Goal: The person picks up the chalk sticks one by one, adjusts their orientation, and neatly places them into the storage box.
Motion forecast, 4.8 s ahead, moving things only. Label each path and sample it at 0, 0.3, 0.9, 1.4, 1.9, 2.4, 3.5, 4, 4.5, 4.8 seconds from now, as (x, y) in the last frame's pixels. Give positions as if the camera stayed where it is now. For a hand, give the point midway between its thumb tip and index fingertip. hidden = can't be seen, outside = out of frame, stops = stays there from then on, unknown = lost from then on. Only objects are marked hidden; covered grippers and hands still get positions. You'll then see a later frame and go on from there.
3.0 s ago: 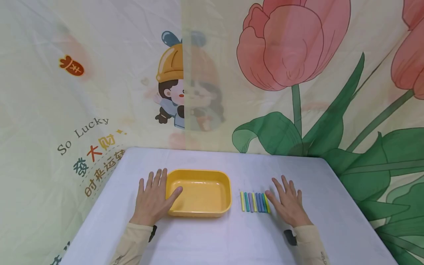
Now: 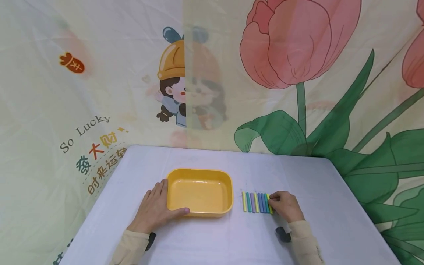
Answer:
yellow chalk stick: (270, 204) (270, 203) (270, 203) (271, 200) (259, 194) (245, 193) (214, 188) (197, 187) (187, 186) (185, 189)
right hand: (270, 203) (270, 202) (270, 201) (271, 198) (258, 191) (243, 189) (212, 185) (195, 184) (186, 184) (183, 187)

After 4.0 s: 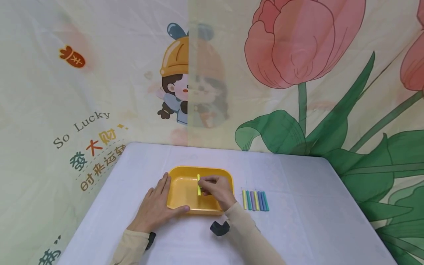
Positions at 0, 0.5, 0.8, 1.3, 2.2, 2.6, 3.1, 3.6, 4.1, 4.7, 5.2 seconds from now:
yellow chalk stick: (199, 185) (189, 185) (187, 187) (185, 190) stops
right hand: (197, 182) (188, 182) (185, 185) (183, 188) (184, 190) (194, 189) (215, 186) (253, 185) (266, 192) (266, 200) (266, 199)

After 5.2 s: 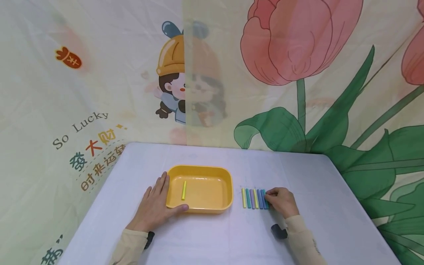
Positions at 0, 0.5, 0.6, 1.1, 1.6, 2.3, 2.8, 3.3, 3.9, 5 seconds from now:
teal chalk stick: (266, 199) (267, 199) (268, 199) (268, 199) (266, 198) (250, 194) (241, 187) (227, 179) (210, 174) (189, 185)
right hand: (265, 197) (266, 197) (265, 197) (265, 198) (265, 196) (251, 191) (238, 183) (225, 175) (208, 170) (187, 183)

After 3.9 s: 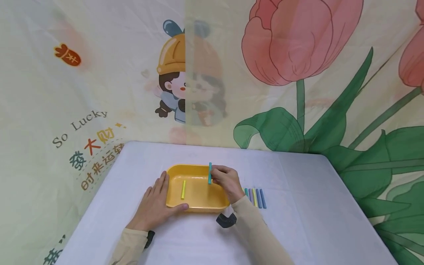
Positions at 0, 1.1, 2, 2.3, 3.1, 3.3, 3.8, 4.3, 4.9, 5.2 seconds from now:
teal chalk stick: (210, 173) (189, 185) (187, 190) stops
right hand: (208, 170) (186, 182) (185, 189) (186, 189) (196, 184) (207, 180) (235, 179) (258, 185) (263, 197) (263, 197)

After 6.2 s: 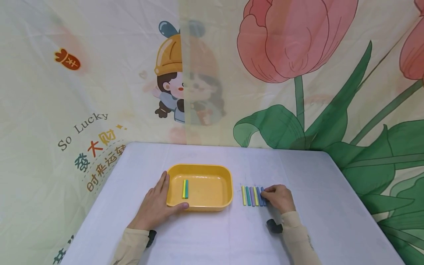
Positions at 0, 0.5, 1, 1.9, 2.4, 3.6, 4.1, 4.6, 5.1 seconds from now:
blue chalk stick: (264, 197) (262, 194) (255, 189) (232, 179) (213, 176) (192, 180) (191, 188) stops
right hand: (263, 195) (261, 192) (253, 186) (230, 177) (212, 173) (189, 178) (188, 187) stops

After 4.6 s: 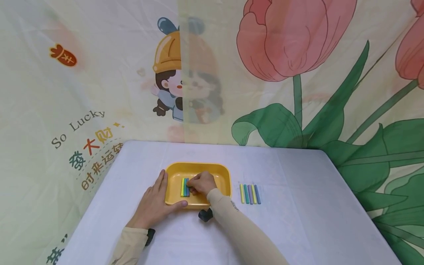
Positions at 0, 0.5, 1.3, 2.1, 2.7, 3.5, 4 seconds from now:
right hand: (186, 186) (187, 186) (199, 184) (241, 176) (258, 188) stops

